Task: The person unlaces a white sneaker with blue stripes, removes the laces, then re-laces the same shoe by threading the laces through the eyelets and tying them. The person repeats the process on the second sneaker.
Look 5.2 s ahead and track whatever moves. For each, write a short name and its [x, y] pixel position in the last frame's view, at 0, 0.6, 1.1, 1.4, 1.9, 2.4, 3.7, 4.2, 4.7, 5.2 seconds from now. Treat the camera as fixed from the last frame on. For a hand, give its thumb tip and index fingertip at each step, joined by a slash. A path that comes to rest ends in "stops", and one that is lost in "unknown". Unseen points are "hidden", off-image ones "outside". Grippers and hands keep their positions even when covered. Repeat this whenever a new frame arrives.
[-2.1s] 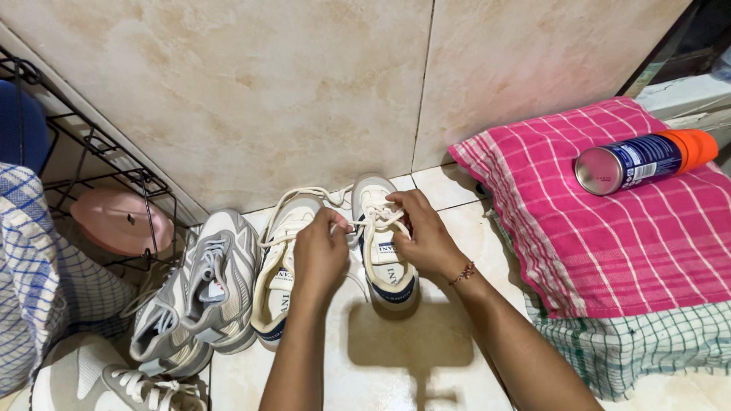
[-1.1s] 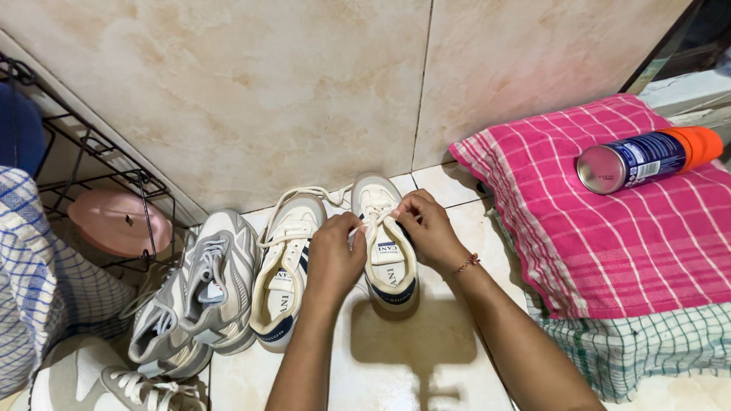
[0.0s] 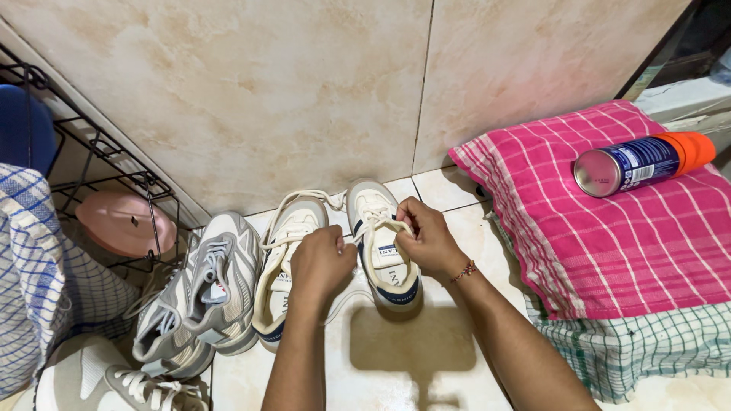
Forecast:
white shoelace: [372, 223] [372, 222] [371, 225] [369, 225] [346, 221] [334, 220] [349, 223] [370, 221] [374, 222] [383, 225]
left hand: [346, 247]/[338, 252] [361, 234]/[356, 233] [361, 236]/[359, 232] [350, 230]/[352, 227] [251, 204]/[253, 200] [167, 231]/[167, 196] [216, 119]/[225, 103] [381, 217]/[380, 214] [385, 219]/[377, 216] [391, 228]/[385, 224]
right hand: [401, 233]/[401, 223] [390, 236]/[389, 221] [389, 234]/[380, 222] [388, 235]/[379, 223] [388, 234]/[378, 221] [388, 235]/[379, 222] [392, 226]/[394, 228] [401, 224]/[397, 225] stops

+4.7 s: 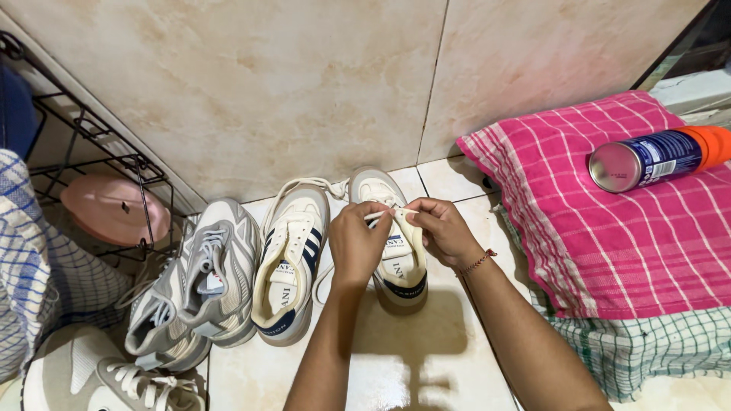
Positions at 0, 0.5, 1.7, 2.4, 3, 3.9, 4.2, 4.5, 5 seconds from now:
white shoelace: [379, 213] [389, 216] [396, 210] [382, 206] [382, 210] [389, 215] [407, 209] [395, 213] [379, 214]
left hand: [391, 211]/[383, 208] [397, 220]/[390, 215] [398, 217]/[393, 213] [367, 204]/[367, 194] [383, 220]/[382, 192] [400, 225]/[400, 213] [400, 227]/[396, 219] [399, 229]/[397, 218] [340, 196]/[364, 190]
right hand: [409, 215]/[403, 213] [408, 214]/[402, 213] [406, 216]/[401, 214] [412, 203]/[409, 209] [415, 198]/[413, 203] [402, 212]/[402, 210] [432, 190]/[431, 189] [406, 220]/[400, 205] [409, 212]/[406, 204]

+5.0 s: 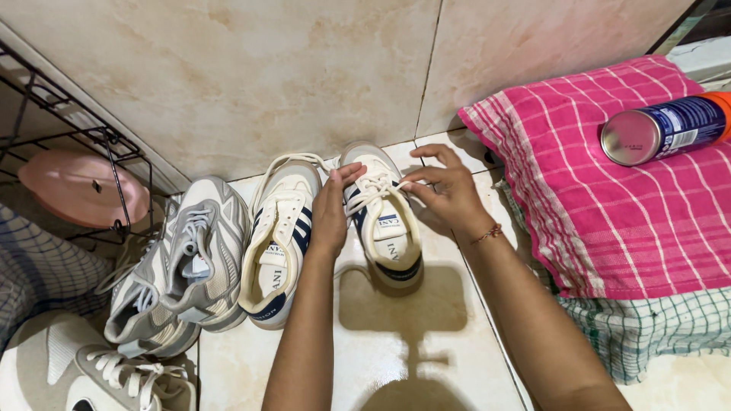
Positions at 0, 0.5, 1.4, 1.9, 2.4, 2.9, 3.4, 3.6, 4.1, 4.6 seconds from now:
left hand: [333, 172]/[359, 166] [402, 227]/[355, 153] [362, 225]/[326, 179] [364, 223]/[342, 176] [370, 226]/[362, 167] [372, 218]/[357, 174] [342, 197]/[350, 195] [328, 200]/[342, 192] [330, 197]/[339, 187] [373, 222]/[363, 201]
right hand: [407, 189]/[404, 181] [408, 185]/[410, 186] [432, 186]/[431, 173] [419, 179]/[415, 172] [401, 196]/[393, 186] [402, 195]/[395, 187] [410, 194]/[405, 186] [429, 182]/[426, 174] [425, 188]/[425, 181] [394, 210]/[386, 195]

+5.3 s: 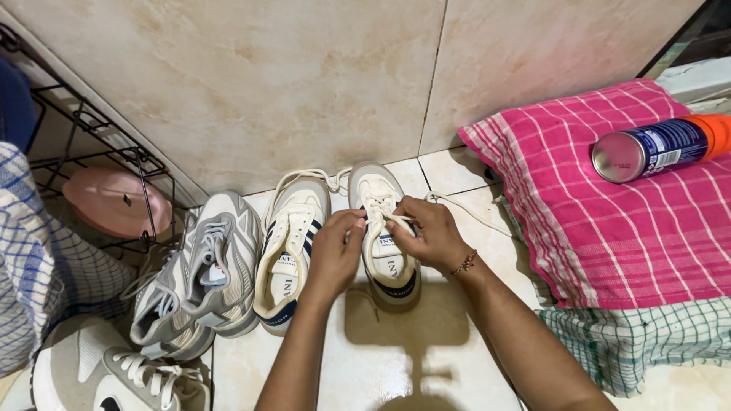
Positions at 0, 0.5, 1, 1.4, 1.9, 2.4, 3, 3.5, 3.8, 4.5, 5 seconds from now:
white shoelace: [380, 213] [390, 209] [406, 177] [407, 151] [434, 121] [429, 120] [379, 202] [379, 211] stops
left hand: [361, 222]/[363, 223] [390, 225]/[387, 198] [410, 175]/[404, 175] [418, 112]/[415, 116] [424, 140]/[437, 137] [415, 156]/[417, 149] [388, 242]/[370, 219] [366, 223]/[364, 227] [361, 223]/[363, 227] [360, 223]/[363, 227] [366, 223]/[370, 220]
right hand: [390, 226]/[399, 218] [396, 216]/[394, 205] [430, 176]/[423, 170] [400, 191]/[393, 191] [456, 35]/[439, 38] unknown

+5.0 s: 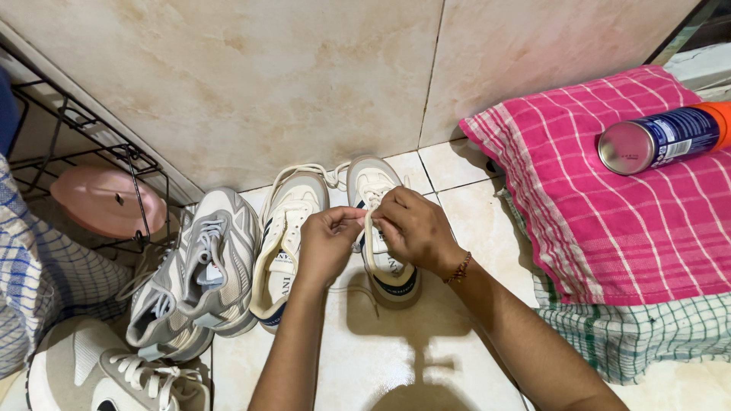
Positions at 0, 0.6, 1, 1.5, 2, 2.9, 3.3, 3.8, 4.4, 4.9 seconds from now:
left hand: [363, 219]/[366, 216] [347, 215]/[350, 213] [326, 199]/[332, 199] [299, 193]/[304, 197] [362, 222]/[360, 216] [357, 222]/[358, 217] [300, 211]/[301, 203] [360, 220]/[360, 215] [358, 226]/[362, 214] [348, 225]/[351, 224]
right hand: [378, 220]/[378, 216] [387, 220]/[384, 209] [386, 219]/[387, 203] [386, 215]/[396, 191] [388, 215]/[396, 190] [385, 218]/[392, 179] [389, 218]/[385, 196] [390, 217]/[388, 193] [388, 216]/[393, 194] [389, 215]/[387, 201]

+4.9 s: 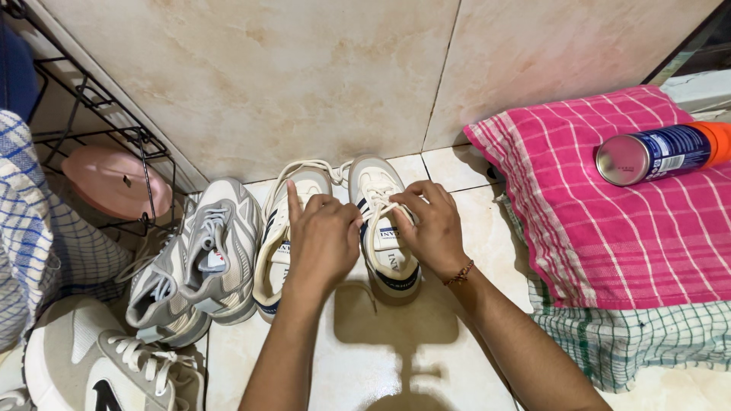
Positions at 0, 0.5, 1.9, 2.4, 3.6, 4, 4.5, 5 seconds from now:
white shoelace: [376, 207] [373, 210] [344, 186] [322, 151] [371, 208] [373, 209] [375, 205] [376, 203]
left hand: [355, 221]/[358, 220] [349, 232]/[355, 232] [277, 123]/[289, 139] outside [390, 199]/[389, 198] [392, 209]/[386, 207] [392, 209]/[386, 206] [396, 214]/[392, 207]
right hand: [395, 213]/[394, 199] [387, 219]/[384, 202] [391, 213]/[389, 200] [391, 214]/[389, 201] [402, 208]/[404, 210] [406, 205]/[403, 209] [405, 203]/[401, 207] [409, 198]/[405, 201]

